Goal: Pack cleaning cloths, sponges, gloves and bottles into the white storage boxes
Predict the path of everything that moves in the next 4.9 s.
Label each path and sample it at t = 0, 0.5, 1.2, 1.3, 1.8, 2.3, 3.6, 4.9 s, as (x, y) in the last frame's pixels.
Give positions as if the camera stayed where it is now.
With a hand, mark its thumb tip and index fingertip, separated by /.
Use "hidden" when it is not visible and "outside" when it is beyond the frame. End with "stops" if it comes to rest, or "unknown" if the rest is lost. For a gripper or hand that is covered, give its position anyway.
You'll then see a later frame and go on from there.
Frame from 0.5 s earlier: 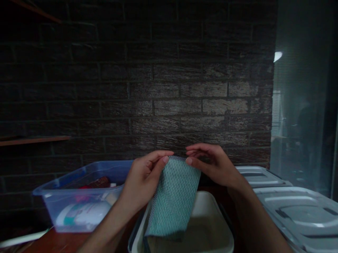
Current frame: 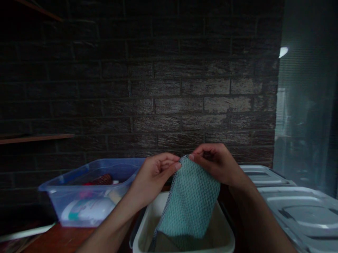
teal textured cleaning cloth: (190, 199) (185, 196) (187, 179) (190, 174) (198, 162) (193, 159) (176, 157) (183, 173)
left hand: (183, 165)/(183, 162) (186, 171)/(188, 170) (184, 172)/(183, 172) (183, 172)/(183, 172) (174, 168)/(179, 165) (163, 153)/(163, 156) (137, 140)/(135, 152) (148, 202)/(167, 182)
right hand: (191, 159)/(191, 163) (192, 159)/(190, 163) (206, 141)/(204, 141) (211, 137)/(210, 136) (227, 128)/(228, 129) (221, 132)/(221, 135) (208, 136)/(208, 142) (207, 142)/(204, 141)

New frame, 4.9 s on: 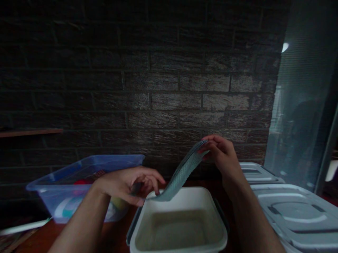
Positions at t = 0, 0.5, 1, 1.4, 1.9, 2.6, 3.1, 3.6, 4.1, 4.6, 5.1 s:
teal textured cleaning cloth: (181, 174) (177, 193) (172, 193) (172, 200) (184, 179) (186, 153) (185, 172) (184, 185) (184, 189) (181, 202) (180, 218)
left hand: (145, 203)/(164, 182) (172, 164)/(178, 161) (176, 163)/(172, 173) (174, 158)/(168, 171) (179, 193)/(181, 189) (156, 147)/(158, 151) (154, 162)/(152, 171) (147, 173)/(148, 178) (152, 175)/(153, 179) (156, 183)/(153, 193) (160, 197)/(161, 196)
right hand: (205, 143)/(202, 142) (180, 170)/(181, 159) (178, 168)/(180, 168) (180, 166)/(186, 174) (198, 145)/(200, 154) (216, 140)/(216, 145) (221, 157)/(218, 166) (224, 170)/(219, 176) (217, 170)/(216, 179) (210, 180)/(207, 185) (199, 192)/(201, 195)

